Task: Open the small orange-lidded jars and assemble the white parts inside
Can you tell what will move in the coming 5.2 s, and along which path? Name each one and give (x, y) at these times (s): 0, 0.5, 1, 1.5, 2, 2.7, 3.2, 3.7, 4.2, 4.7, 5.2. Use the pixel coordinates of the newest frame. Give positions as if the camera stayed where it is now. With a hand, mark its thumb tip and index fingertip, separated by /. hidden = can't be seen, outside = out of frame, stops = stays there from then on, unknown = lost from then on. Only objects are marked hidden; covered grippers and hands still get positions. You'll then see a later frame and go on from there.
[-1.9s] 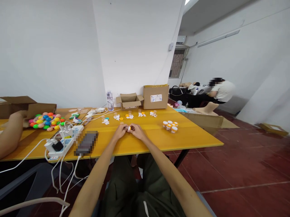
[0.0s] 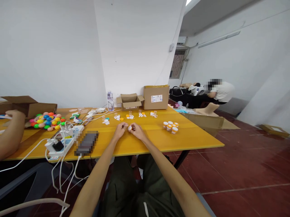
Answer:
right hand: (127, 131)/(128, 128) (124, 134)/(125, 130) (128, 127)/(128, 129) (129, 125)/(130, 129) (129, 125)/(131, 130) (130, 125)/(131, 130) (130, 124)/(131, 130) (131, 123)/(131, 129) (131, 126)/(131, 127) stops

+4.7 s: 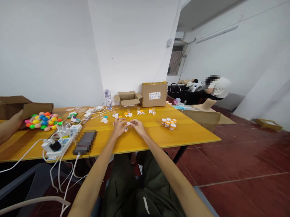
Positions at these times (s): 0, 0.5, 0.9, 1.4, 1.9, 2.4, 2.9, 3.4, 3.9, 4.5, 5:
left hand: (128, 125)/(128, 124) (128, 125)/(129, 125) (129, 126)/(129, 125) (128, 126)/(128, 125) (123, 124)/(125, 123) (121, 122)/(123, 120) (120, 122)/(123, 120) (121, 122)/(124, 121) (124, 126)/(126, 127) (124, 130)/(126, 130) (124, 130)/(126, 129)
right hand: (128, 124)/(129, 124) (127, 124)/(127, 127) (128, 123)/(130, 129) (128, 122)/(130, 129) (129, 126)/(127, 126) (124, 130)/(124, 127) (124, 131)/(123, 128) (125, 129)/(124, 129) (131, 126)/(130, 127) (126, 130)/(124, 130) (126, 130)/(125, 130)

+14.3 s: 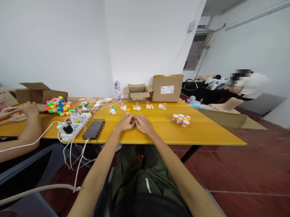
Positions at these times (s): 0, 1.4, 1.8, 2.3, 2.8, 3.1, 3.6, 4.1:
right hand: (136, 122)/(133, 122) (136, 122)/(133, 122) (136, 122)/(132, 122) (134, 122)/(132, 123) (134, 121)/(132, 122) (134, 120)/(132, 122) (141, 119)/(140, 121) (139, 121)/(137, 121)

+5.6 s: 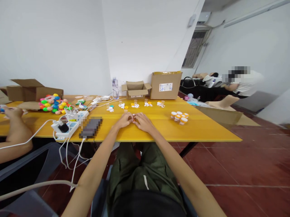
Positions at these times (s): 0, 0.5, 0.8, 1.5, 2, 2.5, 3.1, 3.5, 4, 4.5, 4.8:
left hand: (133, 120)/(132, 122) (134, 120)/(133, 121) (133, 119)/(133, 121) (129, 116)/(130, 118) (127, 116)/(130, 117) (123, 115)/(126, 109) (126, 116)/(129, 111) (127, 116)/(129, 111) (125, 117)/(131, 117) stops
right hand: (132, 122)/(132, 121) (132, 122)/(132, 121) (132, 122)/(132, 121) (131, 122)/(132, 121) (138, 118)/(134, 118) (141, 118)/(139, 117) (137, 118)/(135, 117) (133, 121)/(129, 121) (131, 123)/(130, 121) (132, 121)/(131, 120) (133, 120)/(132, 119)

